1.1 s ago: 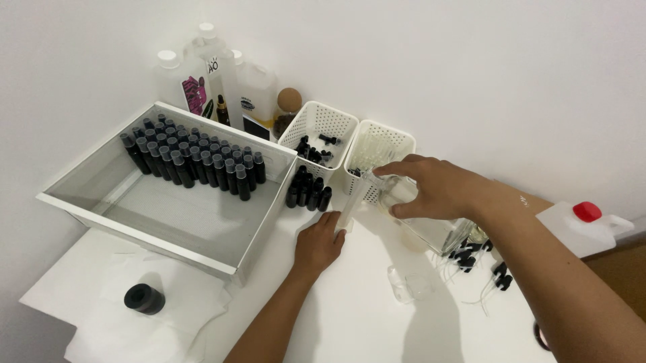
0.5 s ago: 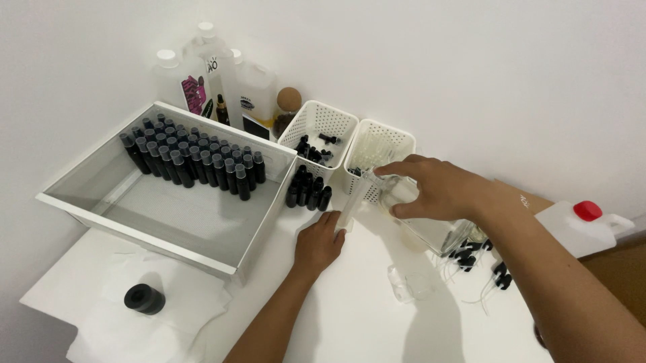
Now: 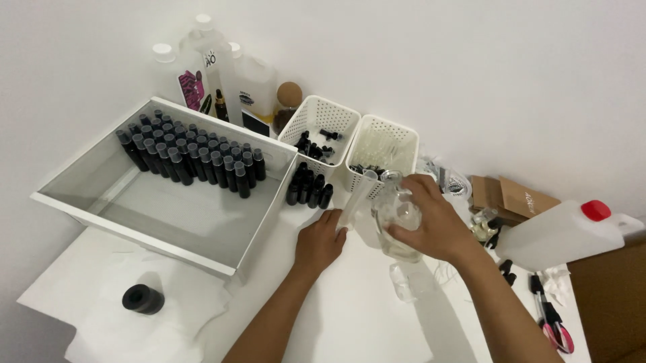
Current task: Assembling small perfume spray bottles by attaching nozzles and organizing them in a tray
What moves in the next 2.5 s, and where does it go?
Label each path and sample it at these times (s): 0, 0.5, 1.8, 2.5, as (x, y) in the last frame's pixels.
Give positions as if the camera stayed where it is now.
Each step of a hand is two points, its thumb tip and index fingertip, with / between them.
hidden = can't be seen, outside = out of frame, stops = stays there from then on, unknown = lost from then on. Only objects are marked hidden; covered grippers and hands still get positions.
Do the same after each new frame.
plastic squeeze wash bottle: hidden (454, 212) (473, 230) (430, 235)
right hand: (390, 229)/(399, 185) (390, 225)/(409, 187) (458, 241)/(498, 214) (423, 248)/(447, 219)

